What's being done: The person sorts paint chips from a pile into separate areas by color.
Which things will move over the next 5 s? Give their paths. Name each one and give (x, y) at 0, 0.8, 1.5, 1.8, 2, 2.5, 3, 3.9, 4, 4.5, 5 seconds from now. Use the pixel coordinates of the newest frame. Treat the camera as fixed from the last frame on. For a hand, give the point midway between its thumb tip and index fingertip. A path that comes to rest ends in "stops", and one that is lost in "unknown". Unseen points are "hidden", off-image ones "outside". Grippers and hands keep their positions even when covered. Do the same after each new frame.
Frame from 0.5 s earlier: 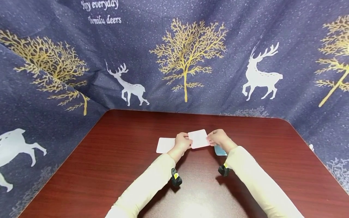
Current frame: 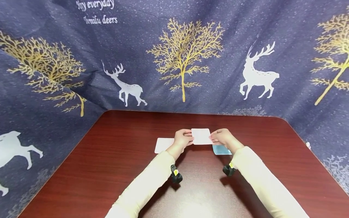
pale pink square paint chip: (201, 136) (214, 138) (217, 139) (215, 139) (212, 139) (203, 138) (190, 138) (173, 140) (171, 141) (166, 143) (166, 145)
left hand: (193, 136) (206, 137) (208, 138) (206, 137) (204, 138) (194, 136) (182, 136) (164, 138) (163, 138) (157, 140) (157, 143)
right hand: (209, 137) (223, 139) (225, 140) (223, 139) (221, 140) (211, 139) (199, 139) (181, 140) (179, 140) (173, 142) (173, 143)

